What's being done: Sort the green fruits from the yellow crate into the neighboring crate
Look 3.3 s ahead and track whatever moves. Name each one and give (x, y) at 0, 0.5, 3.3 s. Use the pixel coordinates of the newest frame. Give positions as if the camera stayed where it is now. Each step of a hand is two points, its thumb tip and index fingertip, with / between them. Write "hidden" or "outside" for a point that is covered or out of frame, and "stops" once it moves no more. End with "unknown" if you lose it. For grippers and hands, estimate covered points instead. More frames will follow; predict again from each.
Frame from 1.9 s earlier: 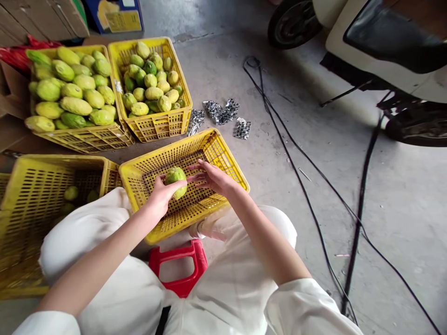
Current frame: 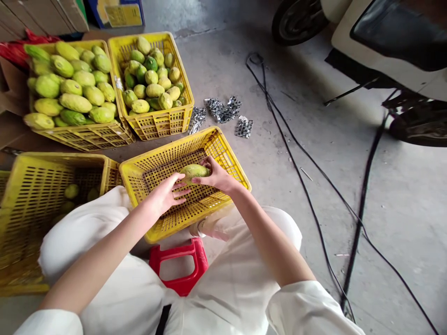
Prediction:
empty yellow-green plastic crate: (46, 219) (46, 219) outside
left hand: (187, 175)/(182, 177) (187, 173)/(181, 176) outside
right hand: (189, 181)/(201, 166) (195, 164)/(199, 167) (196, 159)/(195, 166)

